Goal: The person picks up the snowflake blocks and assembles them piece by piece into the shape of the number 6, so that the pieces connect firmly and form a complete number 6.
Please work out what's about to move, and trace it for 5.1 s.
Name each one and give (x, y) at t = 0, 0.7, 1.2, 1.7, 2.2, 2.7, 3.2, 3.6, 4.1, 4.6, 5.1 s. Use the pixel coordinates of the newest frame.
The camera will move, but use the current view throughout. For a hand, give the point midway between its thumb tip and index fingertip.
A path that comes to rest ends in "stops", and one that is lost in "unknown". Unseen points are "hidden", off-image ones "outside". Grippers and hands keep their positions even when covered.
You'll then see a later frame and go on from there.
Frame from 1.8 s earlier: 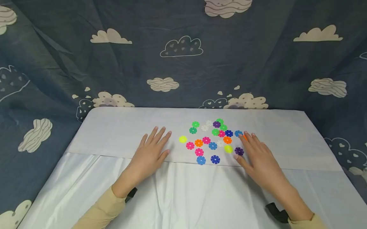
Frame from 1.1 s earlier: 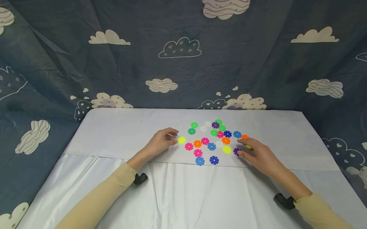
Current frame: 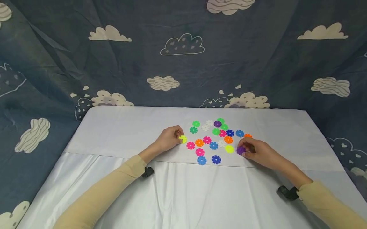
yellow snowflake block: (183, 139) (179, 140) (179, 143) (183, 152) (191, 159) (197, 166) (198, 168) (198, 169) (198, 168) (191, 162) (189, 160)
purple snowflake block: (241, 150) (238, 150) (230, 153) (224, 155) (215, 160) (207, 165) (206, 166) (205, 168) (203, 166) (197, 158) (194, 157)
left hand: (188, 138) (184, 140) (184, 142) (189, 150) (196, 156) (202, 161) (204, 163) (205, 164) (205, 165) (197, 158) (195, 156)
right hand: (244, 151) (244, 150) (235, 151) (229, 153) (220, 158) (214, 164) (212, 167) (212, 169) (211, 165) (232, 152) (234, 148)

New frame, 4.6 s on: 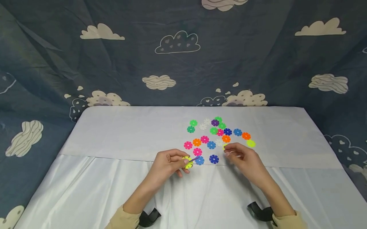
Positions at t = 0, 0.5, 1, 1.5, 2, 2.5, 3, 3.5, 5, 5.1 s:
yellow snowflake block: (188, 163) (186, 161) (184, 160) (183, 159) (183, 159) (185, 162) (188, 168) (188, 171) (179, 171) (179, 170)
purple snowflake block: (194, 159) (191, 158) (190, 157) (190, 156) (190, 156) (191, 159) (196, 165) (196, 169) (182, 164) (182, 163)
yellow snowflake block: (226, 148) (226, 148) (227, 148) (231, 151) (225, 153) (213, 158) (204, 164) (202, 168) (184, 157) (184, 156)
left hand: (195, 158) (192, 157) (191, 156) (190, 155) (190, 154) (192, 156) (195, 163) (196, 167) (190, 157) (190, 155)
right hand: (229, 151) (232, 147) (231, 149) (235, 149) (230, 150) (220, 154) (211, 160) (207, 164) (220, 149) (222, 145)

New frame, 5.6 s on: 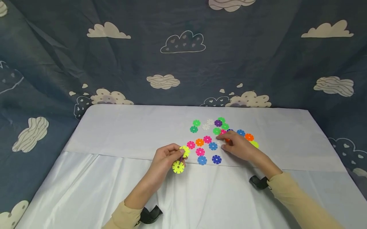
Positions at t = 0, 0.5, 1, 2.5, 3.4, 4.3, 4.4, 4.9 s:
yellow snowflake block: (178, 167) (177, 166) (178, 167) (184, 175) (184, 181) (189, 178) (188, 177) (187, 174)
purple snowflake block: (181, 159) (180, 158) (181, 159) (188, 167) (190, 174) (190, 170) (190, 169) (188, 166)
yellow snowflake block: (185, 151) (184, 150) (185, 152) (192, 159) (196, 167) (193, 161) (192, 160) (190, 157)
white snowflake block: (221, 144) (222, 144) (223, 146) (214, 161) (203, 167) (200, 156) (199, 155) (196, 152)
left hand: (190, 152) (189, 151) (190, 153) (197, 159) (201, 166) (199, 159) (198, 158) (195, 156)
right hand: (223, 143) (224, 144) (226, 146) (217, 158) (208, 168) (230, 149) (231, 146) (236, 140)

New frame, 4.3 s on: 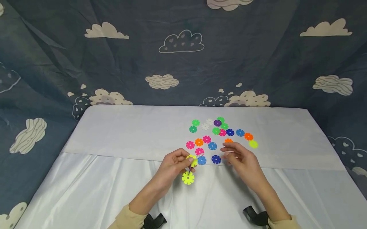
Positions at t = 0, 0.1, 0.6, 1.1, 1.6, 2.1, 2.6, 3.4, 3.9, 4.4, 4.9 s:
yellow snowflake block: (188, 178) (187, 177) (186, 175) (186, 174) (186, 174) (187, 174) (187, 176) (186, 182) (185, 184) (184, 184) (185, 189)
purple snowflake block: (190, 170) (189, 169) (188, 166) (187, 166) (186, 166) (187, 166) (188, 168) (189, 175) (189, 176) (188, 176) (187, 181)
yellow snowflake block: (192, 161) (191, 160) (189, 157) (188, 157) (187, 157) (188, 157) (189, 158) (192, 165) (192, 168) (191, 168) (190, 172)
white snowflake block: (199, 156) (198, 156) (195, 152) (194, 151) (192, 152) (193, 151) (195, 153) (201, 161) (201, 166) (199, 166) (196, 167)
orange snowflake block: (229, 141) (229, 141) (229, 141) (228, 143) (227, 145) (223, 150) (219, 156) (211, 159) (209, 162) (207, 163) (203, 161)
left hand: (198, 159) (197, 158) (194, 156) (193, 155) (192, 156) (193, 156) (194, 157) (199, 165) (199, 168) (198, 168) (201, 163)
right hand: (229, 148) (231, 146) (235, 140) (233, 143) (230, 145) (228, 151) (224, 156) (215, 156) (212, 160) (210, 161) (206, 159)

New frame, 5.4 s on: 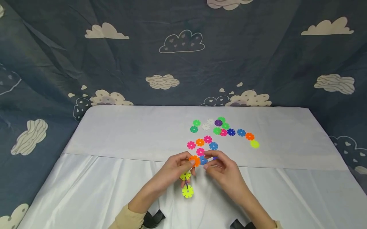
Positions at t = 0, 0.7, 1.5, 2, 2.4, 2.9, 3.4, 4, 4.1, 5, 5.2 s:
yellow snowflake block: (188, 191) (187, 189) (190, 187) (190, 186) (190, 190) (192, 198) (194, 200) (193, 203) (193, 202) (190, 192) (190, 192)
purple snowflake block: (187, 184) (185, 181) (187, 179) (186, 178) (187, 181) (190, 188) (192, 189) (190, 193) (190, 192) (186, 184) (186, 184)
yellow snowflake block: (185, 175) (182, 171) (182, 170) (182, 170) (183, 172) (186, 178) (188, 179) (187, 183) (188, 182) (182, 174) (182, 175)
white snowflake block: (190, 169) (186, 163) (185, 162) (184, 162) (186, 163) (190, 169) (192, 170) (191, 174) (191, 173) (185, 166) (184, 166)
orange snowflake block: (194, 162) (190, 156) (187, 155) (187, 154) (189, 156) (195, 162) (196, 163) (196, 167) (196, 167) (187, 158) (188, 158)
light blue snowflake block: (214, 146) (214, 146) (215, 147) (217, 148) (216, 158) (208, 158) (207, 162) (203, 165) (203, 165) (194, 154) (194, 154)
left hand: (200, 164) (195, 159) (194, 157) (193, 156) (195, 158) (201, 163) (202, 164) (201, 168) (201, 168) (195, 159) (194, 159)
right hand: (209, 160) (220, 144) (220, 147) (222, 147) (222, 156) (214, 156) (211, 160) (208, 165) (207, 164) (223, 157) (222, 159)

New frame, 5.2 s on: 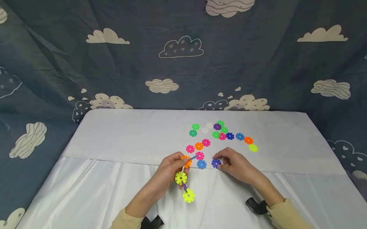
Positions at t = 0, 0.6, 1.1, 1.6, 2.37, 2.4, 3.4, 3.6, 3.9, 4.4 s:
yellow snowflake block: (189, 196) (187, 195) (188, 198) (186, 201) (197, 204) (197, 205) (201, 197) stops
purple snowflake block: (185, 187) (184, 187) (185, 190) (184, 192) (193, 197) (193, 197) (194, 193) stops
yellow snowflake block: (181, 178) (181, 177) (182, 181) (182, 183) (188, 188) stops
white snowflake block: (183, 169) (184, 170) (186, 173) (187, 176) (191, 181) (191, 181) (184, 182) stops
orange snowflake block: (186, 162) (188, 162) (191, 165) (191, 168) (194, 174) (194, 175) (181, 174) stops
light blue snowflake block: (193, 157) (194, 159) (198, 164) (200, 165) (199, 167) (199, 167) (185, 166) stops
dark blue snowflake block: (216, 163) (218, 161) (212, 162) (209, 166) (206, 163) (206, 163) (189, 159) stops
light blue snowflake block: (202, 164) (202, 164) (202, 164) (202, 164) (202, 164) (202, 164) (202, 164) (202, 164) (203, 165) (209, 168)
left hand: (193, 162) (194, 163) (197, 165) (199, 168) (201, 167) (202, 167) (193, 161) stops
right hand: (221, 163) (222, 159) (217, 159) (213, 162) (210, 160) (210, 160) (207, 161) (206, 164) (208, 165) (213, 166)

